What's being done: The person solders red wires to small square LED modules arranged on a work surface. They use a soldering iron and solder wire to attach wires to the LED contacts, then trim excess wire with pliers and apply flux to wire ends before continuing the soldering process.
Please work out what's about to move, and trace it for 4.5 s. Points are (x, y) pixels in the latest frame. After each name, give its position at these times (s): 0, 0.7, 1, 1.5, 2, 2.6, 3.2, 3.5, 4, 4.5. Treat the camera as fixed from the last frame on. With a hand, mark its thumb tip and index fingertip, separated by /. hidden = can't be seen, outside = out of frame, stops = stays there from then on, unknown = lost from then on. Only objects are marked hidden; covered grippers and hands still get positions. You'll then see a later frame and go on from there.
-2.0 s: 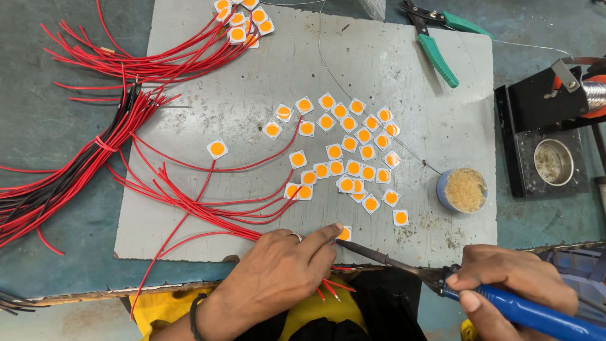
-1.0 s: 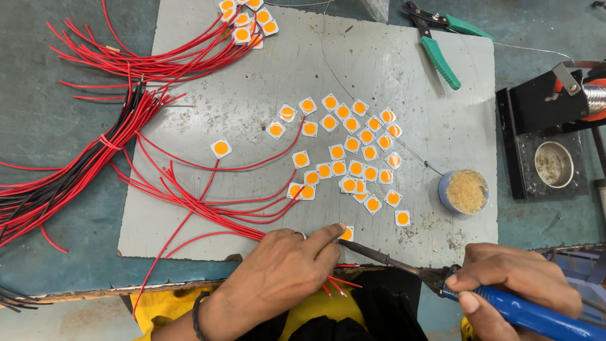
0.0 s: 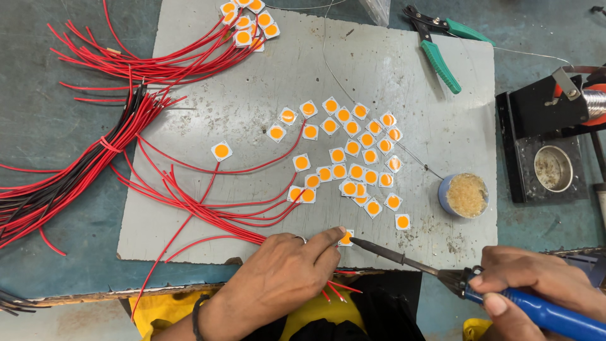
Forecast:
blue soldering iron: (483, 291) (452, 228) (496, 271) (473, 284) (491, 283) (403, 225) (387, 226) (386, 229) (378, 231) (529, 284)
small bunch of red wires: (229, 226) (223, 224) (225, 226) (229, 226) (228, 226) (220, 235) (223, 230) (219, 229) (217, 224) (214, 223)
square LED module: (346, 238) (342, 236) (345, 237) (347, 236) (346, 237) (334, 194) stops
square LED module: (373, 207) (373, 207) (373, 207) (373, 207) (373, 207) (366, 218) (352, 232) (353, 233) (347, 235) (345, 237)
left hand: (317, 267)/(318, 255) (320, 271)/(317, 257) (324, 271)/(318, 259) (324, 267)/(319, 258) (322, 268)/(321, 257) (313, 245)/(316, 216) (314, 265)/(327, 243) (329, 265)/(329, 250) (326, 262)/(328, 249) (322, 278)/(325, 244)
right hand: (483, 293)/(478, 281) (453, 265)/(456, 228) (484, 265)/(501, 252) (485, 284)/(483, 285) (513, 282)/(505, 275) (385, 233)/(394, 218) (359, 239)/(374, 220) (360, 240)/(375, 223) (349, 245)/(364, 227) (556, 311)/(558, 279)

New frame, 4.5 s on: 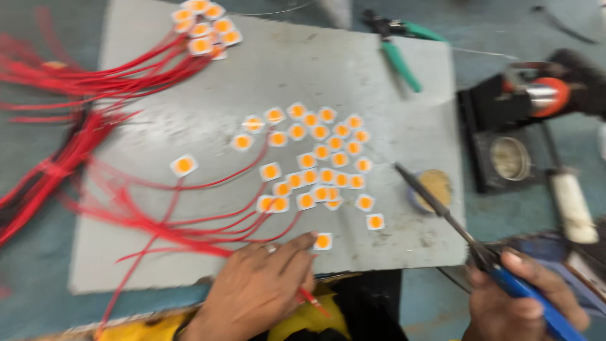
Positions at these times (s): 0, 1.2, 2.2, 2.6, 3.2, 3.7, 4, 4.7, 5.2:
blue soldering iron: (497, 270) (518, 275) (451, 276) (459, 275) (450, 276) (451, 273) (447, 274) (450, 275) (452, 273)
small bunch of red wires: (185, 241) (194, 241) (194, 239) (196, 238) (200, 238) stops
left hand: (302, 285)/(303, 251) (308, 267)/(305, 251) (304, 270)/(307, 253) stops
right hand: (522, 294)/(522, 263) (552, 280)/(536, 282) (448, 277)/(444, 261) (460, 276)/(457, 261) (446, 281)/(444, 262) (449, 275)/(445, 258) (443, 279)/(440, 260) (446, 279)/(441, 260) (451, 274)/(446, 256)

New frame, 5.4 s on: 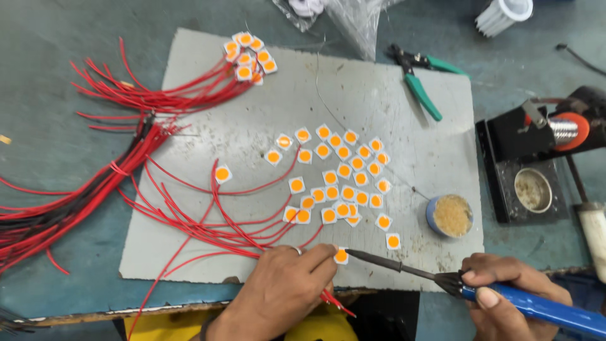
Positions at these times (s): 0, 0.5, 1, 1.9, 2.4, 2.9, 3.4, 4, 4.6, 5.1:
blue soldering iron: (473, 290) (383, 215) (391, 230) (380, 253) (477, 271) (442, 292) (439, 293) (464, 312) (460, 311) (456, 267)
small bunch of red wires: (223, 242) (175, 259) (184, 251) (189, 247) (198, 250) (198, 246) stops
square LED module: (341, 256) (278, 185) (281, 180) stops
square LED module: (342, 210) (342, 210) (343, 238) (315, 249) (319, 249) stops
left hand: (323, 278)/(325, 269) (278, 244)/(271, 228) (284, 258)/(292, 233) (301, 277)/(297, 269) (300, 281)/(294, 274) (297, 276)/(295, 273) (297, 276)/(297, 270) (298, 275)/(296, 270) (298, 274)/(298, 268) (301, 274)/(299, 266)
right hand: (487, 289)/(476, 276) (362, 234)/(371, 210) (351, 239)/(376, 222) (363, 263)/(368, 259) (489, 275)/(477, 255) (448, 290)/(450, 285) (440, 291)/(442, 287) (467, 305)/(471, 297) (461, 297)/(468, 294) (464, 266)/(457, 259)

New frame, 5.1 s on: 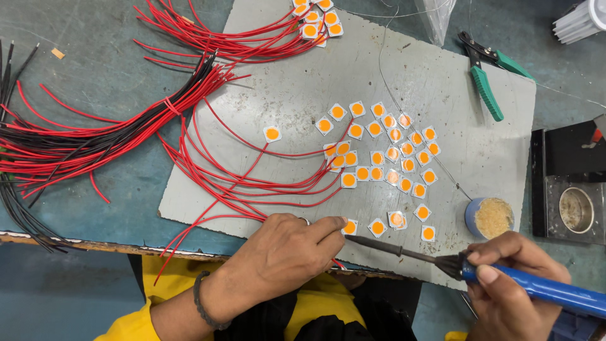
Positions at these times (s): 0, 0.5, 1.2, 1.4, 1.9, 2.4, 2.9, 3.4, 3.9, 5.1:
blue soldering iron: (478, 272) (482, 271) (469, 240) (416, 237) (421, 237) (382, 226) (441, 248) (472, 301) stops
small bunch of red wires: (229, 203) (229, 204) (213, 195) (212, 197) (229, 198) (235, 192) stops
square LED module: (349, 227) (349, 227) (338, 175) (336, 167) stops
square LED module: (378, 227) (378, 227) (378, 227) (376, 227) (357, 233) stops
left hand: (324, 249)/(325, 241) (324, 248)/(326, 241) (316, 213)/(312, 191) (312, 203)/(313, 184) (332, 247)/(335, 238) (330, 242)/(331, 238) (327, 246)/(327, 240) (328, 252)/(326, 247) (328, 255)/(327, 244) (332, 260)/(332, 242)
right hand: (487, 272)/(480, 265) (493, 269)/(488, 265) (470, 273)/(465, 236) (394, 244)/(397, 229) (388, 250)/(411, 236) (353, 242)/(372, 223) (422, 268)/(439, 241) (485, 310)/(479, 297) (471, 304)/(466, 291) (470, 301)/(465, 293)

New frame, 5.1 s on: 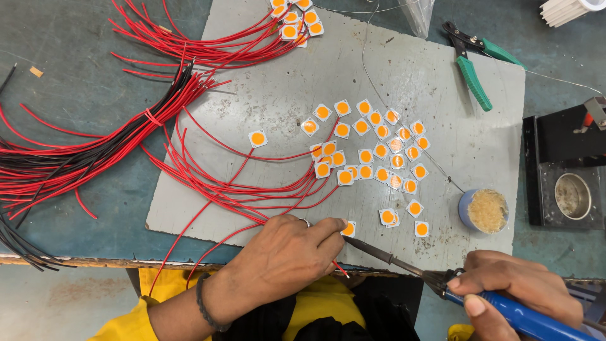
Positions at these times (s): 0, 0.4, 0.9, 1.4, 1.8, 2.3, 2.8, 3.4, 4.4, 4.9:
blue soldering iron: (466, 292) (471, 304) (505, 279) (413, 209) (402, 218) (389, 224) (519, 298) (470, 293) (497, 287) (424, 214)
small bunch of red wires: (225, 202) (226, 204) (210, 202) (213, 195) (220, 201) (225, 191) stops
square LED module: (348, 229) (348, 229) (339, 166) (340, 158) stops
square LED module: (387, 217) (387, 217) (387, 217) (387, 215) (350, 231) (348, 230) (351, 229) (352, 228) (351, 229) (352, 172)
left hand: (328, 260)/(327, 242) (329, 259)/(326, 245) (319, 220)/(317, 201) (313, 214)/(311, 201) (330, 247)/(332, 238) (327, 256)/(329, 237) (329, 253)/(330, 236) (329, 252)/(329, 238) (329, 251)/(327, 239) (322, 219)/(326, 205)
right hand: (467, 294)/(463, 286) (472, 296)/(469, 291) (530, 277)/(508, 259) (376, 227)/(400, 205) (364, 241)/(389, 222) (360, 242)/(378, 227) (547, 304)/(532, 286) (472, 286)/(469, 280) (509, 290)/(494, 268) (400, 233)/(411, 213)

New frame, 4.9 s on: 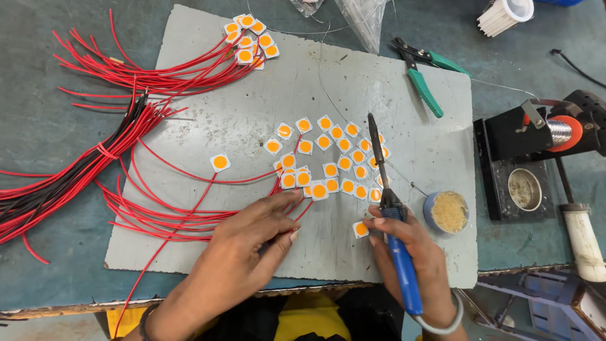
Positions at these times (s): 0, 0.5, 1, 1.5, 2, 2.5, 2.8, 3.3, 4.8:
blue soldering iron: (394, 220) (395, 216) (440, 244) (484, 293) (456, 280) (460, 286) (458, 283) (462, 282) (463, 274)
square LED module: (361, 229) (352, 231) stops
left hand: (294, 236)/(297, 221) (330, 255)/(333, 233) (330, 258)/(326, 248) (320, 256)/(323, 245) (321, 256)/(322, 246) (321, 253)/(324, 245) stops
right hand: (374, 240)/(381, 221) (364, 240)/(382, 219) (412, 257)/(436, 243) (502, 295)/(492, 276) (458, 278)/(456, 261) (462, 280)/(455, 267) (459, 285)/(454, 269) (465, 282)/(460, 262) (474, 276)/(468, 258)

